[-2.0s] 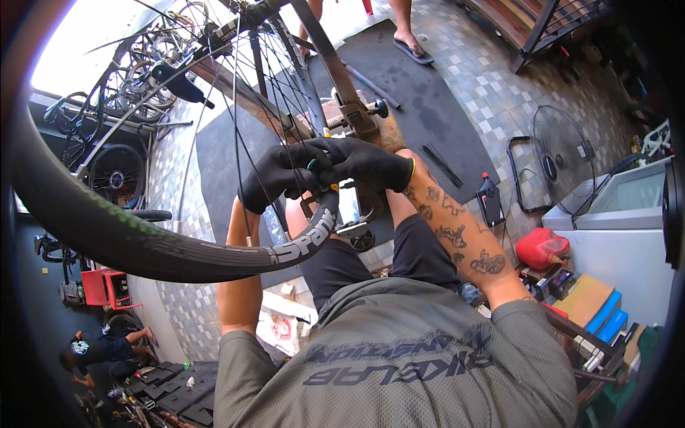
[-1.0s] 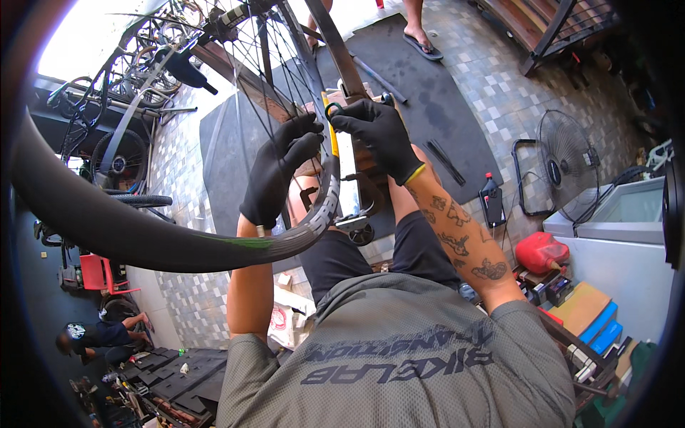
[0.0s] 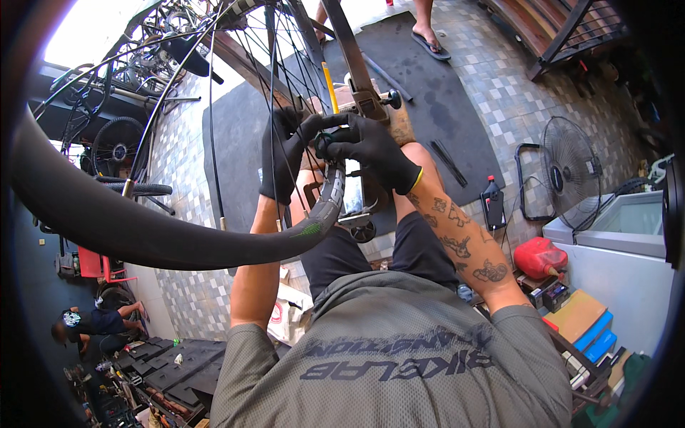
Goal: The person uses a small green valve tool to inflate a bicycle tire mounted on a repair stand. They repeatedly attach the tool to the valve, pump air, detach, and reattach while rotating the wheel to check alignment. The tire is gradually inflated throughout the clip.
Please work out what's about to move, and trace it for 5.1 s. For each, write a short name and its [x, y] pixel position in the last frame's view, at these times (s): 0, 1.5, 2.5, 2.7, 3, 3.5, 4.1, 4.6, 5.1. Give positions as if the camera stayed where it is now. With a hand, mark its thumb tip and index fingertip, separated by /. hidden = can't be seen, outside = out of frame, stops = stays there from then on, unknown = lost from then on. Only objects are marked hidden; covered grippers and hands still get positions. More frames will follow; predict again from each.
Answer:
black spoked bicycle wheel: [198, 118] [209, 115] [204, 110] [204, 109] [271, 85] [288, 4] [292, 2] [296, 16] [264, 119]
small green ring-shaped tool: [324, 142] [319, 156] [326, 131] [327, 126] [381, 116] [407, 168] [408, 169] [407, 169] [401, 170]
left hand: [316, 123]/[309, 120] [311, 154]/[331, 147] [329, 141]/[313, 143] [323, 129]/[311, 108] [325, 129]/[324, 108] [322, 141]/[335, 128] [323, 139]/[337, 127] [323, 140]/[334, 126] [277, 146]/[297, 116]
right hand: [329, 150]/[320, 127] [329, 164]/[314, 132] [331, 164]/[323, 145] [336, 139]/[332, 132] [384, 124]/[376, 121] [404, 169]/[399, 167] [405, 173]/[402, 169] [407, 171]/[403, 168] [404, 170]/[397, 170]

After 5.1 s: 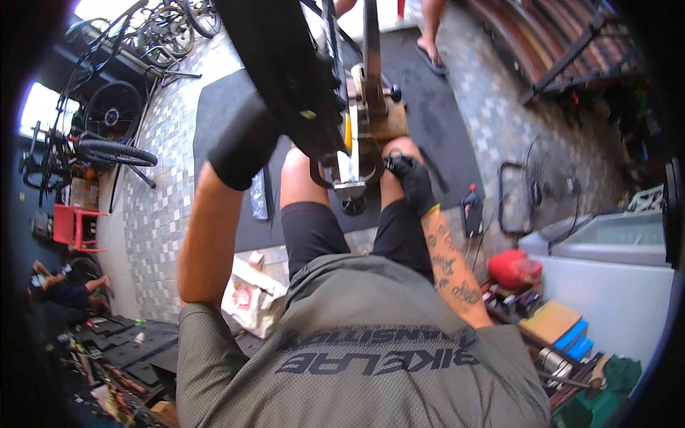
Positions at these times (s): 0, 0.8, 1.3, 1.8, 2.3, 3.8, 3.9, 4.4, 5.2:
black spoked bicycle wheel: [294, 70] [378, 50] [375, 20] [411, 32] [399, 29] [408, 36] [410, 37] [420, 40] [408, 35]
left hand: [303, 93]/[322, 76] [339, 91]/[334, 78] [299, 52]/[310, 33] [320, 87]/[320, 79] [298, 63]/[301, 52] [327, 96]/[339, 82] [327, 94]/[338, 81] [322, 80]/[333, 75] [334, 87]/[334, 85]
right hand: [396, 159]/[389, 159] [406, 162]/[400, 158] [408, 160]/[403, 156] [407, 160]/[402, 156] [407, 162]/[402, 158] [404, 163]/[401, 158] [404, 163]/[401, 158] [404, 163]/[401, 158] [404, 158]/[401, 152]

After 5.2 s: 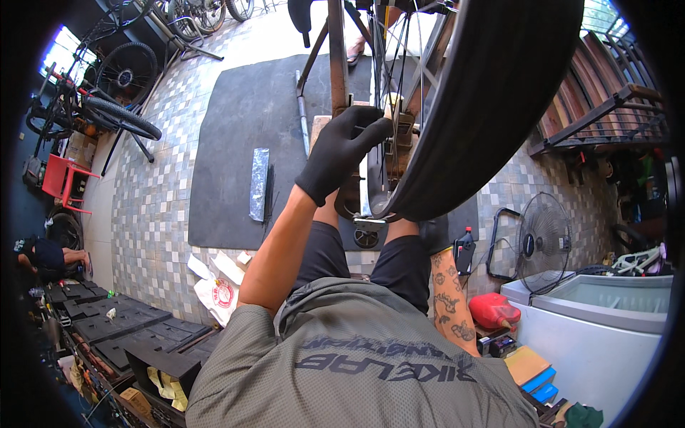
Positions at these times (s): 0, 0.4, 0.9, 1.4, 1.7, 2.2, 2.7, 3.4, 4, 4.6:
black spoked bicycle wheel: [469, 91] [326, 72] [298, 52] [281, 56] [317, 54] [348, 64] [281, 56] [455, 89] [472, 91] [475, 90]
small green ring-shaped tool: hidden [421, 169] [404, 145] [383, 144] [381, 147] [387, 131] [393, 118] [387, 129] [385, 135] [389, 136]
left hand: [387, 124]/[381, 117] [344, 121]/[353, 113] [382, 124]/[378, 106] [380, 124]/[379, 108] [376, 130]/[367, 125] [388, 147]/[367, 148] [383, 128]/[380, 107] [383, 134]/[379, 120] [375, 119]/[383, 114] [386, 139]/[375, 132]
right hand: [420, 197]/[418, 191] [420, 177]/[417, 171] [398, 159]/[397, 149] [381, 160]/[382, 152] [377, 160]/[381, 153] [382, 158]/[386, 133] [396, 127]/[394, 122] [388, 140]/[389, 135] [387, 142]/[386, 135] [387, 147]/[390, 126]

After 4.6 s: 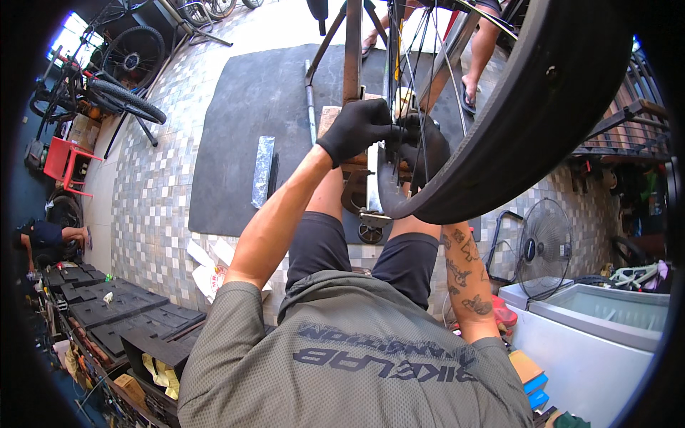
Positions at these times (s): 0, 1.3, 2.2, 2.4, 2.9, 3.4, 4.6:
black spoked bicycle wheel: [490, 91] [488, 90] [499, 97] [465, 102] [344, 54] [318, 48] [298, 51]
small green ring-shaped tool: [400, 131] [431, 144] [426, 145] [425, 146] [421, 147] [418, 151] [390, 142]
left hand: [397, 134]/[387, 126] [411, 96]/[404, 83] [441, 101]/[445, 67] [408, 68]/[424, 45] [379, 102]/[401, 104] [393, 104]/[396, 96] [381, 146]/[379, 144]
right hand: [398, 142]/[402, 121] [446, 141]/[437, 142] [427, 152]/[418, 147] [421, 153]/[413, 146] [419, 159]/[413, 150] [417, 164]/[410, 158] [381, 159]/[399, 144]

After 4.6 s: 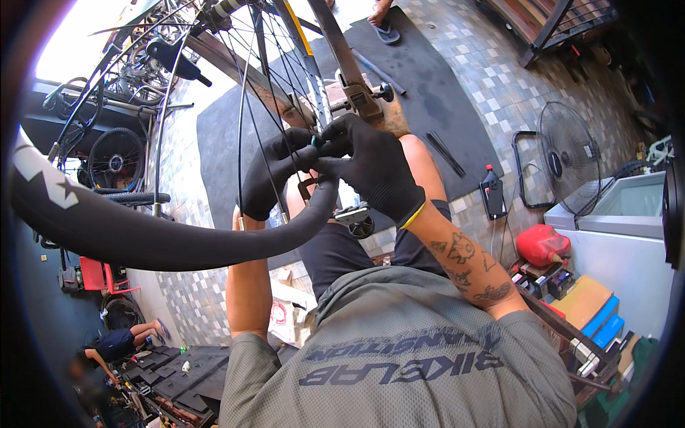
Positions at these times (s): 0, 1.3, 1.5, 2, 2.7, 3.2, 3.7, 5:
small green ring-shaped tool: [317, 141] [319, 129] [317, 130] [325, 122] [335, 112] [350, 119] [348, 129] [349, 135]
left hand: [313, 149]/[315, 146] [301, 126]/[312, 116] [309, 131]/[316, 123] [324, 128]/[308, 134] [272, 113]/[281, 104] [280, 123]/[304, 108] [171, 150]/[212, 109] [220, 129]/[243, 113]
right hand: [316, 163]/[328, 137] [324, 142]/[327, 132] [321, 143]/[325, 133] [324, 137]/[320, 123] [335, 125]/[336, 115] [352, 132]/[352, 124] [352, 141]/[352, 132] [356, 142]/[356, 140]

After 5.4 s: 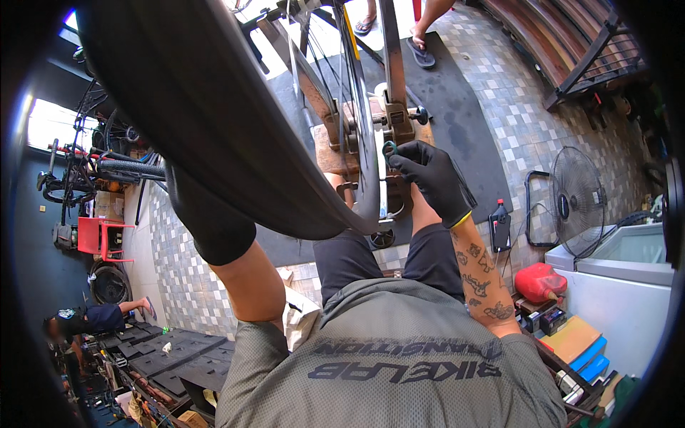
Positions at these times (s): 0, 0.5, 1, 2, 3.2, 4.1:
black spoked bicycle wheel: [241, 107] [243, 108] [240, 101] [244, 95] [241, 107] [405, 67]
left hand: [205, 133]/[236, 111] [312, 116]/[332, 116] [253, 106]/[281, 96] [253, 96]/[289, 92] [338, 132]/[350, 131] [347, 141]/[357, 127]
right hand: [395, 158]/[394, 156] [395, 159]/[394, 155] [394, 160]/[393, 155] [398, 159]/[397, 155] [384, 155]/[381, 147] [375, 152]/[366, 134]

